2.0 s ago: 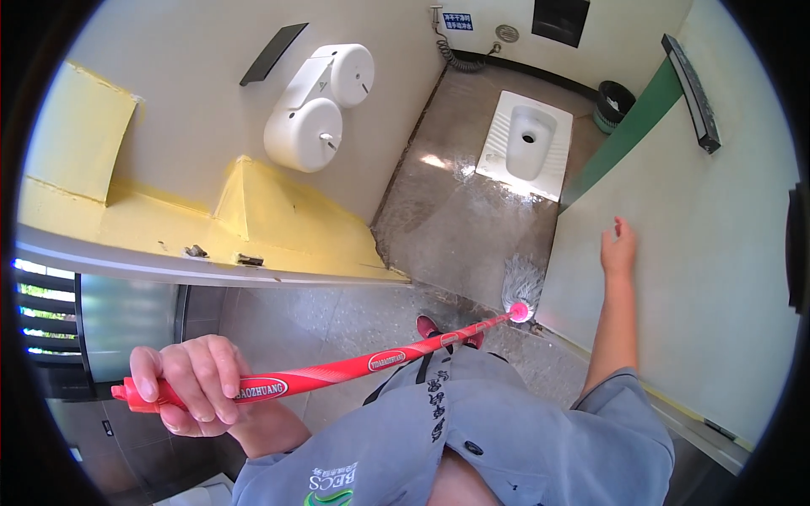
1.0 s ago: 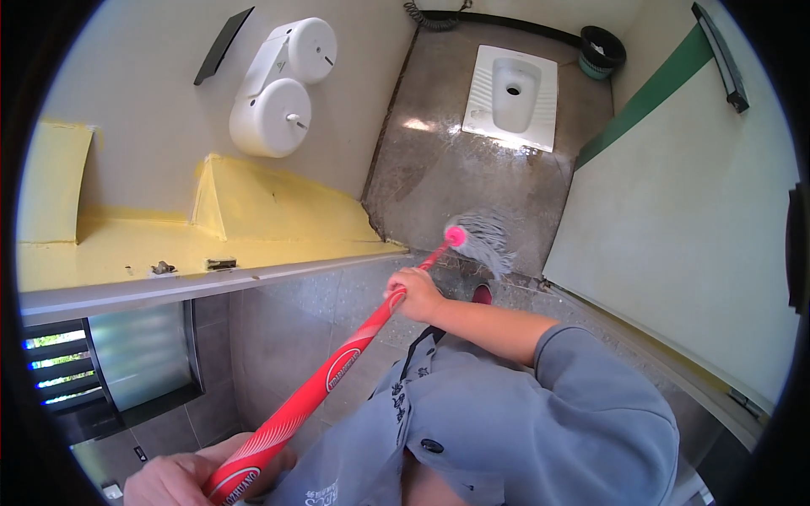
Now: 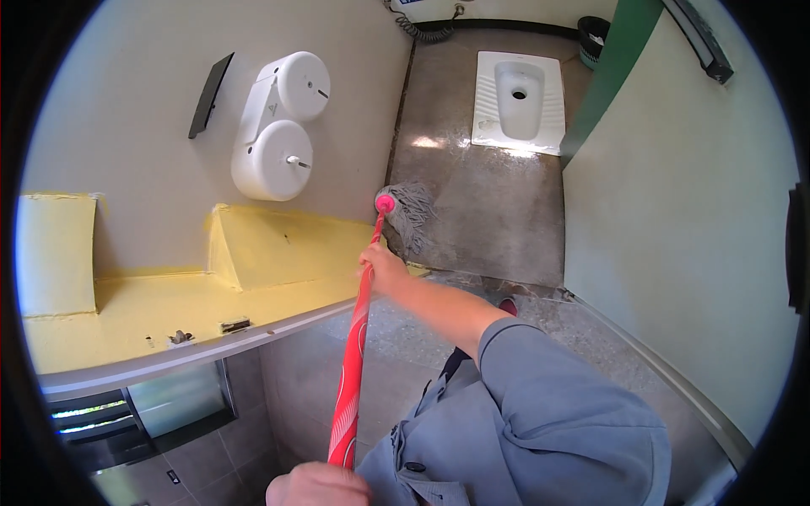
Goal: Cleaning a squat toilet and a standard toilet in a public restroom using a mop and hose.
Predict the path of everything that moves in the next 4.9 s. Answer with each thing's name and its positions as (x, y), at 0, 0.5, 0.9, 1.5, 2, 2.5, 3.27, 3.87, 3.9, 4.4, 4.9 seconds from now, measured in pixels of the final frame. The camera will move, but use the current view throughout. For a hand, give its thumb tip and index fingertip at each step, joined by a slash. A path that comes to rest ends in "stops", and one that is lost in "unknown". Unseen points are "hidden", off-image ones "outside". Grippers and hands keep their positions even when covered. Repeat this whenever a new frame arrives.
red-handled string mop: (363, 297) (368, 335) (407, 317) (381, 312) (376, 317) (427, 280) (429, 346) (376, 298) (388, 281) (371, 154) (312, 236)
stall door with green stripe: (671, 196) (671, 196) (671, 196) (581, 114) (559, 184) (670, 183) (700, 186) stops
right hand: (362, 271)/(364, 266) (389, 324)/(391, 315) (437, 292)/(443, 285) (412, 276)/(405, 265) (420, 283)/(418, 271) (464, 258)/(469, 246) (453, 333)/(461, 328) (395, 264)/(399, 260) (397, 254)/(401, 250) (439, 252)/(434, 221) (480, 213)/(475, 181)

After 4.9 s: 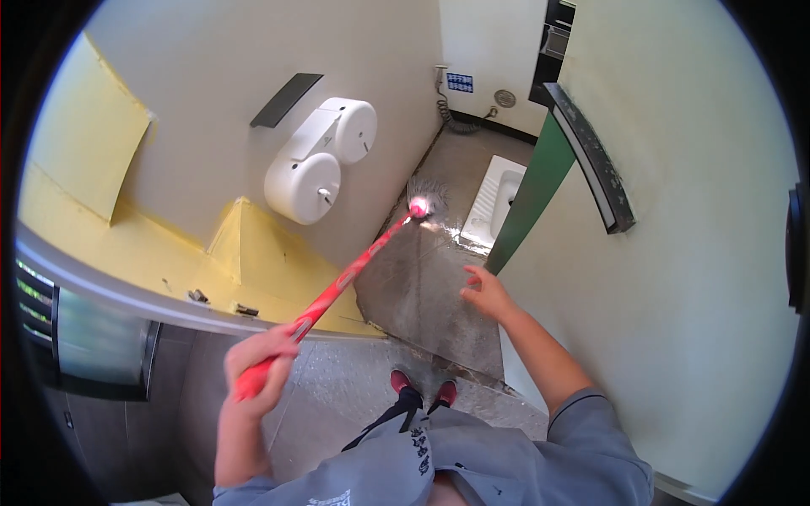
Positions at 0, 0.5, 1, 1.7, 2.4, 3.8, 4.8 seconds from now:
red-handled string mop: (358, 266) (265, 414) (306, 424) (205, 422) (146, 302) (259, 316) hidden
stall door with green stripe: hidden hidden (174, 205) (174, 205) (174, 205) (190, 180) (253, 196)
left hand: (287, 358)/(292, 353) outside/(184, 494) outside (114, 430)/(120, 423) (91, 274)/(95, 269) (157, 174)/(150, 158) (209, 150)/(202, 137)
right hand: (461, 294)/(465, 267) (432, 337)/(429, 316) (362, 379)/(352, 367) (289, 401)/(296, 397) (216, 330)/(225, 330) (237, 323)/(237, 327) unknown

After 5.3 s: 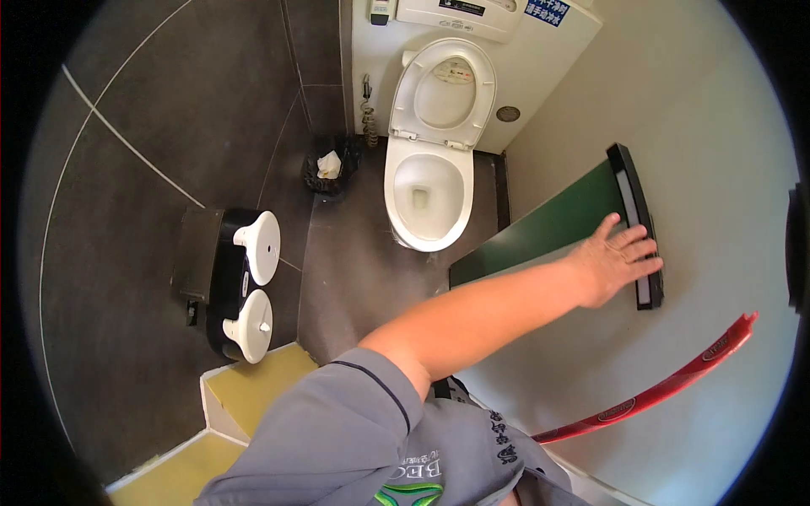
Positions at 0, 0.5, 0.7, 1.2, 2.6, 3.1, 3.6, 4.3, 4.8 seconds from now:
red-handled string mop: hidden (570, 369) (568, 317) (581, 163) (463, 100) (457, 137) (478, 196) (497, 166) (484, 202)
stall door with green stripe: (595, 335) (590, 316) (529, 330) stops
left hand: (616, 275)/(654, 259) (579, 272)/(622, 272) (466, 221)/(491, 214) (355, 212)/(363, 208) unknown

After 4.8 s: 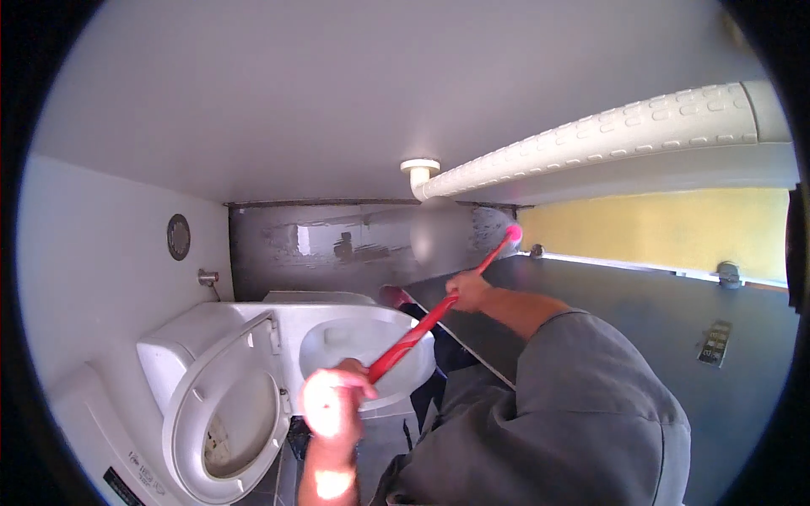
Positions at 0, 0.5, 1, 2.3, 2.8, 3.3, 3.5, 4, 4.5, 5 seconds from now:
red-handled string mop: (424, 325) (370, 343) (404, 330) (386, 364) (376, 366) (409, 341) (372, 354) (397, 314) (394, 336) (394, 315)
left hand: (339, 380)/(363, 388) (133, 439)/(149, 453) (274, 400)/(288, 406) (241, 472)/(255, 471) (181, 492)/(201, 502) (283, 429)/(297, 429) (193, 462)/(205, 462) (256, 401)/(271, 407) (259, 406)/(276, 404) (253, 387)/(264, 392)
right hand: (451, 307)/(455, 297) (395, 337)/(398, 327) (420, 320)/(426, 315) (400, 361)/(402, 352) (387, 366)/(389, 358) (421, 339)/(427, 332) (384, 359)/(385, 351) (417, 302)/(424, 298) (419, 329)/(424, 322) (420, 305)/(425, 300)

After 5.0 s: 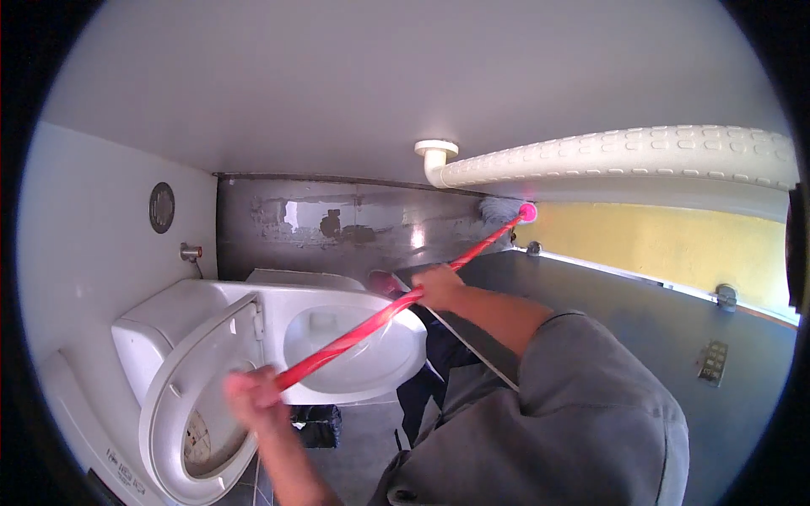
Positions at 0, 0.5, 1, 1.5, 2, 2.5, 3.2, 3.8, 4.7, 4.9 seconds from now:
red-handled string mop: (392, 309) (376, 346) (382, 343) (378, 376) (415, 358) (449, 284) (429, 265) (335, 259) (332, 268) (336, 267)
stall door with green stripe: (633, 323) (633, 323) (633, 323) (633, 332) (596, 339) (584, 357) (546, 357) stops
left hand: (235, 387)/(247, 392) (217, 469)/(233, 471) (230, 465)/(244, 468) (275, 462)/(286, 464) (298, 454)/(307, 457) (250, 436)/(273, 442) (237, 444)/(252, 463) (84, 420)/(75, 425) (92, 320)/(78, 316) (99, 294)/(86, 287)
right hand: (416, 298)/(421, 292) (383, 342)/(385, 337) (396, 333)/(395, 327) (445, 337)/(443, 290) (463, 384)/(462, 371) (474, 411)/(472, 400) (478, 416)/(480, 414) (486, 251)/(491, 249) (497, 219)/(504, 220) (497, 219)/(499, 219)

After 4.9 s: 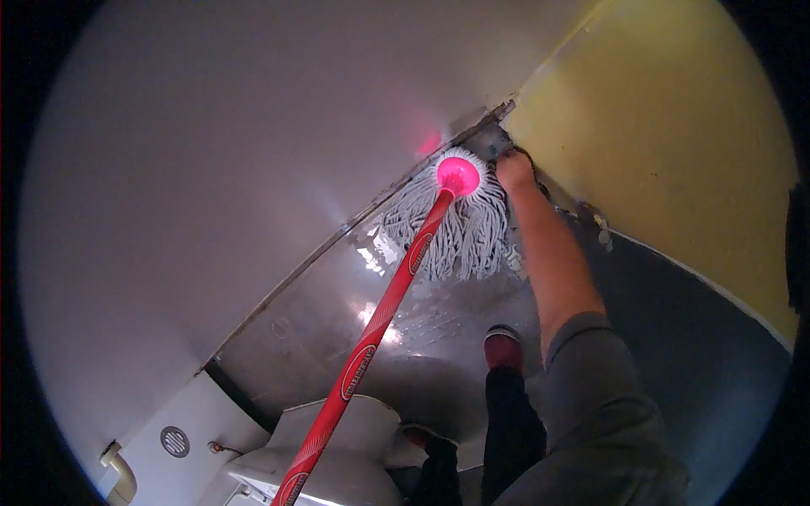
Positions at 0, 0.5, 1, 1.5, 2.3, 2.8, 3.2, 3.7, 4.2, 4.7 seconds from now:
red-handled string mop: (363, 350) (371, 349) (389, 361) outside hidden hidden hidden outside outside (275, 479)
small piece of litter: (502, 154) (487, 153) (510, 250) outside hidden hidden hidden hidden hidden hidden
left hand: outside outside/(146, 504) outside outside unknown
right hand: (501, 155)/(507, 149) (495, 158)/(493, 152) (502, 253)/(509, 246) outside unknown

